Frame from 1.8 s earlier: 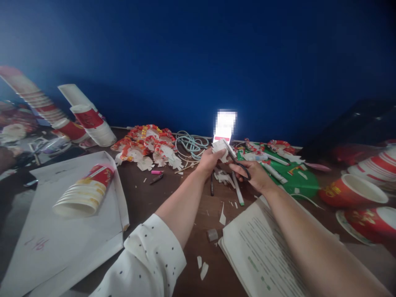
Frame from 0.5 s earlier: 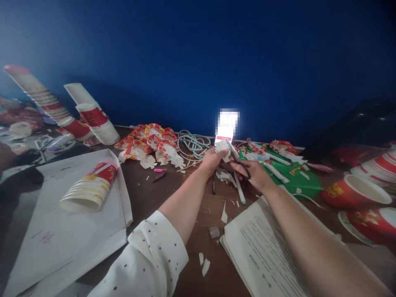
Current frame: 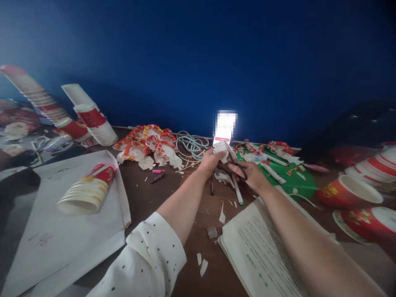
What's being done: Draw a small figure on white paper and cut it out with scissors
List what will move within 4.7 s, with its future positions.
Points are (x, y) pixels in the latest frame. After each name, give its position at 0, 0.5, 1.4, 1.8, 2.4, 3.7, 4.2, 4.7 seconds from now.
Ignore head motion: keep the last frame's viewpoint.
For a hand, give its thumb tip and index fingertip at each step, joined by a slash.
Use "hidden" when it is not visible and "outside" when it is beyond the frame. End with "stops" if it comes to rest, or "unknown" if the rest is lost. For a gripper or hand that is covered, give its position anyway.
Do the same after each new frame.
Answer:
right hand: (228, 165)/(225, 167) (228, 163)/(227, 169) (228, 163)/(232, 173) stops

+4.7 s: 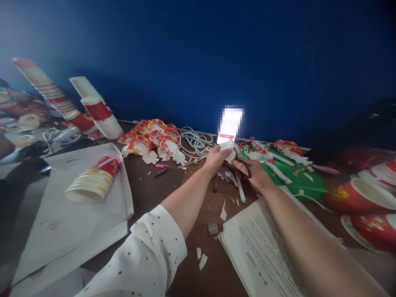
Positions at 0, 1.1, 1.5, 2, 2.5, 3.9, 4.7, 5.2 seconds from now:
black-handled scissors: (242, 162) (241, 164) (240, 167) (241, 165) (238, 163) (243, 166) (239, 163) (253, 154)
right hand: (231, 161)/(238, 172) (235, 160)/(234, 165) (235, 162)/(232, 164) (233, 162)/(233, 166) (232, 158)/(232, 165) (235, 162)/(238, 168) (232, 157)/(235, 168) (245, 150)/(243, 157)

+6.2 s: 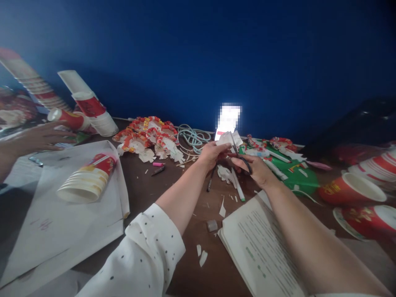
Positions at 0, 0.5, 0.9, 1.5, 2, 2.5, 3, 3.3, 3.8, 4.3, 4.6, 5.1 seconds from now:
right hand: (232, 159)/(229, 161) (233, 158)/(237, 167) (234, 158)/(235, 166) (232, 157)/(237, 167) (231, 158)/(229, 160) (231, 158)/(229, 160) (231, 158)/(229, 160) (231, 158)/(232, 164) (231, 158)/(236, 168) (231, 158)/(231, 164) (230, 158)/(228, 162) (231, 159)/(236, 169)

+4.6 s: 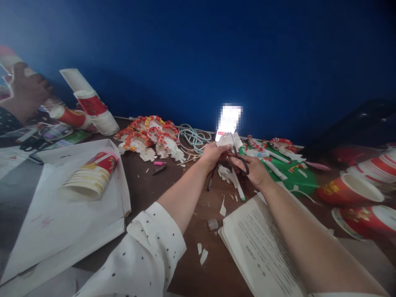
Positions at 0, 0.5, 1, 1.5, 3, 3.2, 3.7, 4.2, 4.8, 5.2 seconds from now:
right hand: (231, 158)/(229, 162) (231, 159)/(236, 169) (231, 158)/(236, 169) (231, 159)/(230, 164) (233, 159)/(228, 158) (232, 159)/(229, 159) (236, 156)/(231, 160) (235, 154)/(230, 158) (232, 159)/(232, 163) (231, 160)/(229, 160)

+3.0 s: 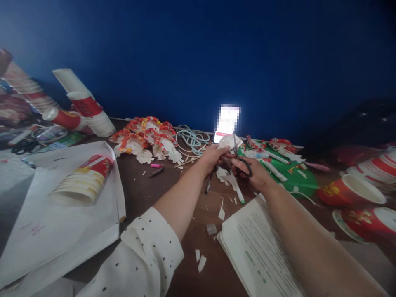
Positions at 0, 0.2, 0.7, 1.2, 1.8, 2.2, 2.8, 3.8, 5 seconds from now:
black-handled scissors: (239, 158) (238, 158) (242, 158) (241, 158) (238, 159) (238, 159) (248, 161) (242, 161) (245, 164)
small piece of white paper: (230, 143) (230, 142) (230, 142) (228, 141) (227, 142) (226, 143) (231, 143) (230, 147) (235, 150)
right hand: (232, 160)/(227, 159) (231, 161)/(228, 161) (235, 158)/(230, 161) (234, 156)/(229, 160) (231, 160)/(231, 165) (230, 161)/(228, 162) (244, 160)/(234, 164) (231, 162)/(229, 162) (236, 159)/(240, 170)

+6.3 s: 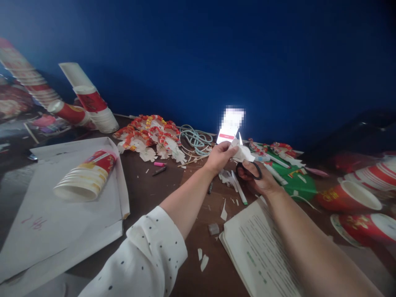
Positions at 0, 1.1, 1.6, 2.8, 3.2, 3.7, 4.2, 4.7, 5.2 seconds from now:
right hand: (242, 160)/(240, 167) (239, 162)/(242, 173) (239, 162)/(241, 173) (238, 161)/(241, 172) (237, 163)/(242, 173) (240, 166)/(245, 174) stops

